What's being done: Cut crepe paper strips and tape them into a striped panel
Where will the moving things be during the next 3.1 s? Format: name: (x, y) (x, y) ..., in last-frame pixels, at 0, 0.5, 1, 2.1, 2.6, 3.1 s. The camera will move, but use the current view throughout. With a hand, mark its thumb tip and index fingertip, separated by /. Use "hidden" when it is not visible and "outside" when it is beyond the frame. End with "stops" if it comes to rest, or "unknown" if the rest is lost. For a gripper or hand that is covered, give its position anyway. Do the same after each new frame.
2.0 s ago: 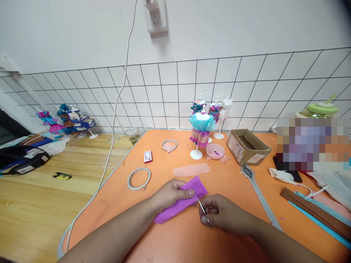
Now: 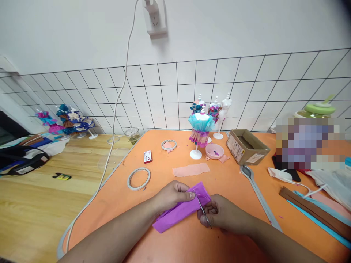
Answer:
purple crepe paper strip: (182, 209) (182, 211) (182, 214) (180, 219) (180, 216) (177, 205)
small metal scissors: (203, 210) (203, 210) (204, 211) (204, 211) (208, 187) (212, 184)
small purple crepe paper piece: hidden hidden hidden (206, 201) (213, 186) (200, 202)
left hand: (196, 195)/(197, 203) (196, 197)/(197, 204) (198, 202)/(198, 208) (199, 207)/(200, 213) (198, 197)/(194, 205) (189, 179)/(188, 186)
right hand: (202, 223)/(206, 222) (203, 222)/(207, 223) (203, 222)/(206, 222) (203, 222)/(206, 224) (210, 199)/(213, 199) (216, 193)/(217, 191)

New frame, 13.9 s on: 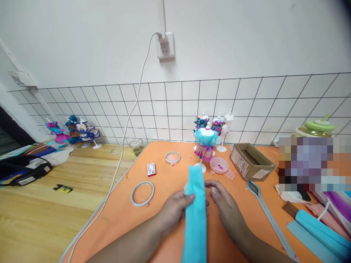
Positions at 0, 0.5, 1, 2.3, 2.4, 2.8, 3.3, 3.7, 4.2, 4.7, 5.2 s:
small metal scissors: (223, 210) (224, 211) (224, 211) (221, 209) (224, 202) (225, 195) (228, 200) (227, 202) (228, 215) (275, 249) (229, 238)
small purple crepe paper piece: (203, 196) (204, 189) stops
turquoise crepe paper strip: (195, 216) (171, 219) (173, 221) (174, 226) (176, 227) (166, 235) (180, 220) (184, 234) (188, 256) (211, 252) (176, 238)
left hand: (195, 194)/(203, 198) (191, 204)/(192, 198) (191, 202)/(196, 200) (198, 209)/(200, 199) (199, 211)/(202, 203) (189, 203)/(201, 194) (191, 198)/(201, 185) (202, 232)/(211, 219) (212, 244)/(211, 240) (206, 243)/outside (195, 236)/(202, 229)
right hand: (210, 190)/(204, 191) (217, 201)/(209, 191) (237, 214)/(225, 208) (225, 221)/(217, 212) (226, 215)/(220, 212) (244, 226)/(222, 200) (232, 212)/(221, 200) (228, 202)/(225, 213) (221, 229)/(229, 219) (241, 227)/(257, 242) (225, 250)/(212, 226)

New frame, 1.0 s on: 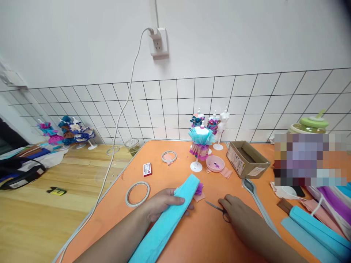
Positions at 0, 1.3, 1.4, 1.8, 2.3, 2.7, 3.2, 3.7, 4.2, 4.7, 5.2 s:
small metal scissors: (220, 210) (216, 207) (219, 200) (220, 193) (222, 199) (222, 201) (222, 214) (267, 247) (224, 237) (217, 248) (219, 246)
turquoise crepe paper strip: (167, 221) (167, 227) (170, 228) (159, 236) (172, 221) (176, 235) (180, 257) (203, 252) (168, 240) stops
left hand: (185, 202)/(190, 200) (191, 209)/(195, 199) (193, 211)/(196, 203) (183, 203)/(195, 194) (184, 198)/(195, 185) (194, 233)/(204, 219) (204, 244)/(204, 240) (198, 244)/outside (187, 237)/(195, 229) (197, 222)/(198, 224) (200, 220)/(198, 222)
right hand: (232, 212)/(221, 206) (219, 220)/(212, 211) (220, 214)/(215, 210) (238, 224)/(217, 199) (225, 211)/(215, 199) (221, 201)/(219, 211) (214, 228)/(223, 218) (233, 226)/(249, 241) (218, 249)/(206, 226) (209, 260)/(204, 262) (210, 260)/(209, 254)

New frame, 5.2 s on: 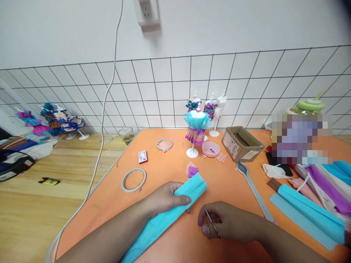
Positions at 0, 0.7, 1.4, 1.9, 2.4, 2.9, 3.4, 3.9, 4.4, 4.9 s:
turquoise crepe paper strip: (165, 219) (169, 226) (168, 227) (169, 227) (169, 229) (168, 226) (167, 225) (169, 228) (169, 228) (171, 234)
left hand: (194, 201)/(192, 203) (199, 209)/(198, 210) (199, 208)/(199, 209) (198, 206)/(198, 212) (200, 210)/(200, 214) (198, 203)/(198, 209) (198, 203)/(197, 209) (199, 208)/(199, 213) (200, 211)/(200, 216) (202, 219)/(207, 222)
right hand: (203, 233)/(202, 228) (208, 251)/(203, 233) (208, 246)/(206, 247) (208, 246)/(204, 249) (204, 236)/(207, 251) (205, 240)/(207, 248) (206, 238)/(208, 246) (204, 239)/(206, 245) (205, 244)/(207, 246) (206, 246)/(207, 246)

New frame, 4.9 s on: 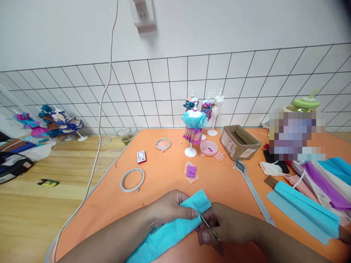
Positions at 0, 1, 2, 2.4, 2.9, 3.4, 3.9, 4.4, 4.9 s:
small metal scissors: (208, 226) (207, 219) (209, 223) (210, 218) (210, 223) (212, 224) (210, 233) (210, 221) (208, 225)
turquoise crepe paper strip: (169, 232) (169, 231) (170, 236) (169, 233) (169, 236) (170, 238) (170, 241) (169, 234) (170, 236)
left hand: (199, 216)/(204, 220) (197, 202)/(194, 216) (198, 211)/(204, 226) (197, 203)/(203, 221) (199, 208)/(204, 226) (200, 211)/(201, 229) (198, 228)/(204, 211) (199, 214)/(193, 209) (196, 220)/(194, 217)
right hand: (203, 243)/(205, 243) (199, 232)/(204, 239) (204, 240)/(209, 244) (208, 230)/(208, 242) (206, 243)/(205, 243) (212, 243)/(211, 254) outside (207, 246)/(192, 204) (212, 255)/(187, 203)

